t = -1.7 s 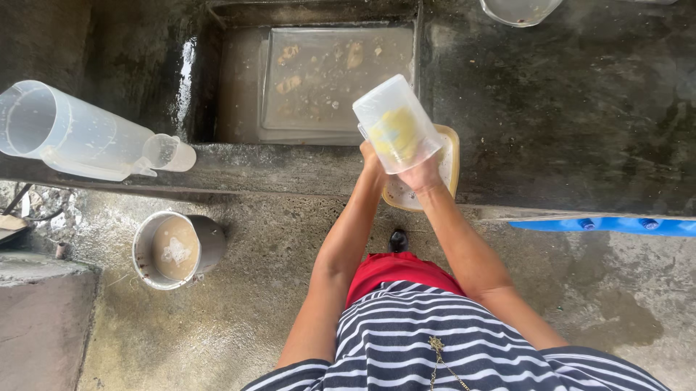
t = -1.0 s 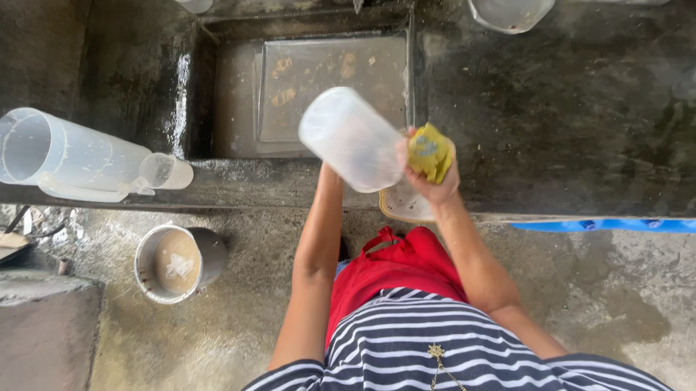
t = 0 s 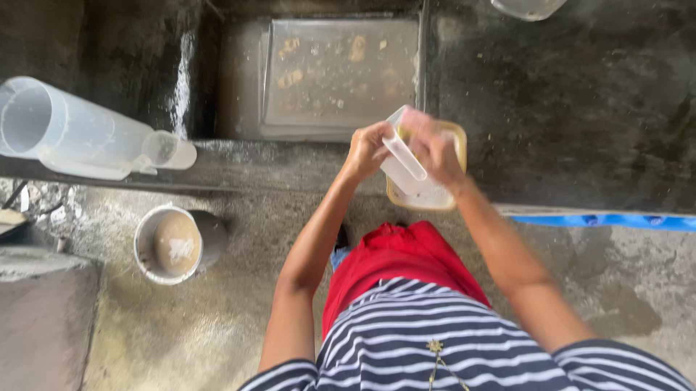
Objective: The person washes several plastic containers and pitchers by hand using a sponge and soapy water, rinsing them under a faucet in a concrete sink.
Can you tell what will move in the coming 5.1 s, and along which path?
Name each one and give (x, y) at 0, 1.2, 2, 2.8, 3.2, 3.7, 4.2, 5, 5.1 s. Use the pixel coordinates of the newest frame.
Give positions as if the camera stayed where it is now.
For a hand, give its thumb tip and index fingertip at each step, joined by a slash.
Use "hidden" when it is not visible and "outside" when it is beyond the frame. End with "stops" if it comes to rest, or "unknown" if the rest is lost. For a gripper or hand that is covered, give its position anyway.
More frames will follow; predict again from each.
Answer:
medium clear plastic measuring jug: (405, 152) (270, 83) (249, 47) (215, 19) (219, 25) (263, 39) (261, 27) outside outside
bright yellow sponge: (407, 133) (211, 37) outside outside outside outside outside hidden hidden
left hand: (400, 144)/(394, 141) (244, 103)/(249, 92) (227, 61)/(229, 55) (235, 19)/(238, 25) (239, 23)/(240, 26) (257, 27)/(260, 29) (258, 22)/(259, 17) outside outside
right hand: (412, 132)/(403, 112) (274, 51)/(264, 45) outside (214, 5)/outside (232, 21)/(228, 10) (262, 36)/(266, 27) (272, 24)/(273, 19) outside outside

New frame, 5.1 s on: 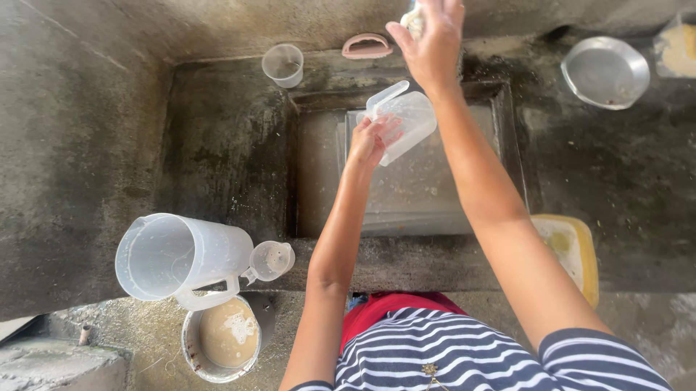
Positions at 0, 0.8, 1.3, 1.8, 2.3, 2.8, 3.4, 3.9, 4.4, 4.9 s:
medium clear plastic measuring jug: (400, 125) (417, 114) (418, 112) (406, 99) (400, 97) (447, 80) (455, 116) (474, 113) (350, 136) (248, 161)
small clear plastic measuring cup: (272, 261) (272, 261) (272, 261) (272, 261) (272, 261) (272, 261) (309, 263) (458, 188) (420, 118) (416, 75)
white plastic faucet handle: (413, 20) (451, 6) stops
left hand: (383, 123)/(384, 114) (402, 115)/(404, 109) (419, 124)/(422, 108) (361, 136)/(365, 137) (388, 123)/(390, 118) (445, 100)/(449, 81) (436, 106)/(443, 104) (446, 105)/(449, 104) (316, 149)/(317, 152) (270, 173)/(268, 169)
right hand: (399, 25)/(415, 6) (413, 81)/(412, 89) (426, 124)/(427, 114) (407, 105)/(411, 105) (416, 96)/(439, 84) (400, 181)/(402, 166) (327, 278)/(324, 273) (451, 204)/(453, 203) (428, 130)/(426, 135) (414, 92)/(419, 90)

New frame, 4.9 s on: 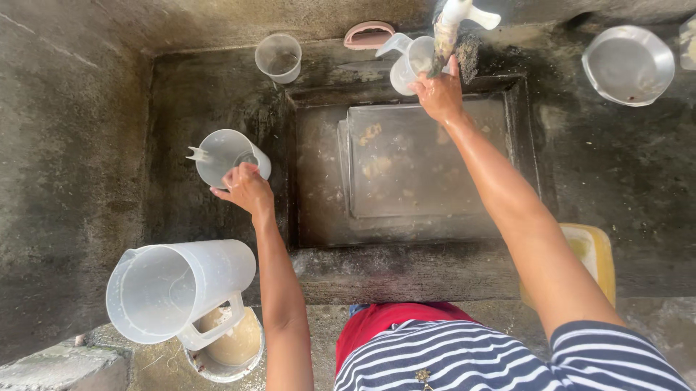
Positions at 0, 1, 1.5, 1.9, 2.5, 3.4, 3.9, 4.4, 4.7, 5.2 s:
small clear plastic measuring cup: (416, 65) (418, 107) (440, 100) (429, 97) (431, 72) (456, 90) (527, 88) (302, 161) (249, 204) (237, 199)
large translucent plastic pitcher: (179, 289) (179, 289) (179, 289) (179, 289) (179, 289) (164, 318) (290, 216) (421, 119) (420, 117) (437, 114)
left hand: (256, 172)/(254, 168) (402, 102)/(393, 100) (432, 81)/(426, 89) (413, 86)/(411, 104) (411, 87)/(422, 86) (448, 84)/(448, 83) (509, 70)/(516, 62) (312, 174)/(315, 167) (265, 216)/(267, 210) (306, 184)/(289, 169)
right hand: (413, 83)/(419, 81) outside (486, 11)/(487, 16) (429, 109)/(434, 102) (452, 71)/(457, 64) (240, 302)/(197, 316) (332, 215)/(340, 211) (425, 121)/(434, 121) (437, 90)/(446, 92) (471, 82)/(476, 86)

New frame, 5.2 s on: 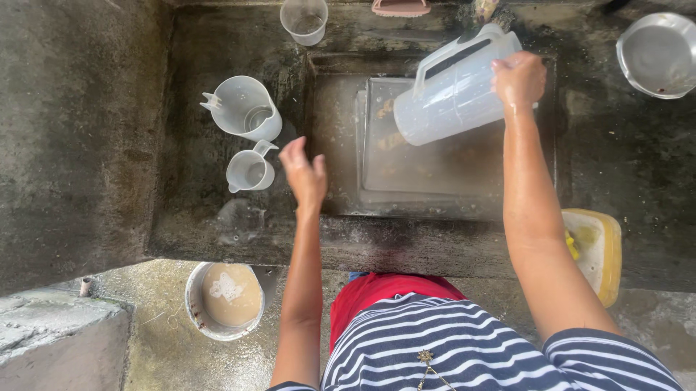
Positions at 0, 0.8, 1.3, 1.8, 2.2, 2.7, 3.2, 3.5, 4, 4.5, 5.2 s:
large translucent plastic pitcher: (459, 91) (413, 64) (431, 66) (397, 100) (457, 77) (459, 106) (430, 109) (430, 106) (410, 128) (401, 148) (291, 205)
left hand: (318, 160)/(302, 143) (388, 104)/(400, 103) (408, 114)/(403, 103) (354, 137)/(355, 133) (393, 99)/(382, 84) (492, 84)/(465, 79) (459, 102)/(431, 102) (460, 102)/(433, 103) (400, 110)/(376, 124) (334, 161)/(346, 153) (306, 236)/(293, 235)
right hand: (495, 61)/(500, 66) (462, 90)/(453, 89) (411, 80)/(434, 50) (448, 39)/(437, 40) (530, 60)/(529, 46) (495, 132)/(505, 115) (512, 57)/(517, 34) (538, 19)/outside (499, 75)/(506, 55) (474, 114)/(445, 104) (375, 185)/(392, 152)

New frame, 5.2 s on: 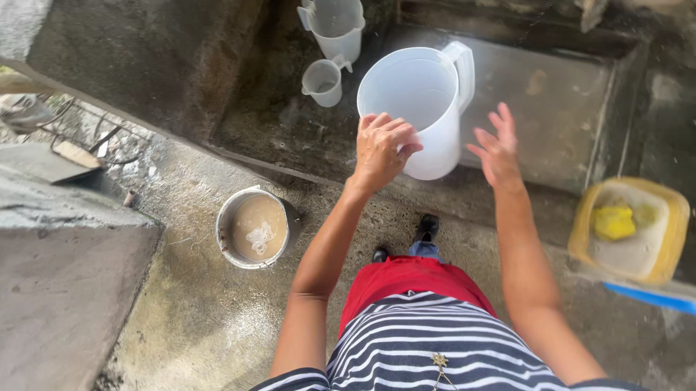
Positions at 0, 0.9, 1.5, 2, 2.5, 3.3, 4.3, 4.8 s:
large translucent plastic pitcher: (416, 111) (493, 150) (488, 165) (488, 165) (488, 165) (488, 165) (478, 173) (489, 172)
bright yellow sponge: (612, 222) (612, 222) (614, 217) (611, 255) (631, 255) stops
yellow-green sponge: (646, 215) (646, 215) (646, 215) (646, 215) (659, 218) (634, 243) (485, 141) (465, 135)
left hand: (422, 145)/(411, 140) (461, 173)/(470, 165) (542, 228)/(570, 205) (577, 246)/(593, 234) (542, 243)/(548, 229) (595, 258)/(610, 254) (440, 149)/(437, 133) (448, 139)/(459, 128)
right hand: (481, 132)/(503, 107) (517, 185)/(532, 172) (583, 225)/(589, 206) (598, 260)/(599, 243) (621, 210)/(614, 202) (610, 240)/(604, 216) (470, 132)/(463, 111) (477, 118)/(471, 118)

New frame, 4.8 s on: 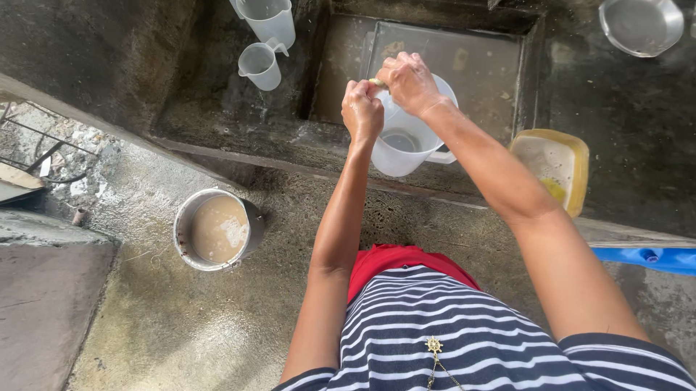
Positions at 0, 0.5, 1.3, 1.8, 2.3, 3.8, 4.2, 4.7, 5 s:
large translucent plastic pitcher: (411, 125) (426, 121) (402, 93) (403, 108) (402, 108) (411, 97) (382, 77) (379, 80) (400, 106)
yellow-green sponge: (377, 83) (388, 93) (424, 115) hidden hidden hidden (434, 132) (433, 87) (369, 61)
left hand: (370, 98)/(378, 87) (372, 86)/(386, 90) (366, 117)/(375, 128) (360, 125)/(362, 130) (365, 126)/(365, 136) (373, 116)/(382, 119) (345, 96)/(351, 104) (353, 112)/(336, 96) (377, 133)/(363, 112)
right hand: (394, 80)/(390, 82) (387, 102)/(389, 99) (427, 139)/(427, 125) (384, 140)/(383, 128) (403, 136)/(401, 126) (398, 119)/(395, 115) (432, 117)/(426, 118) (434, 75)/(427, 67) (366, 73)/(366, 59)

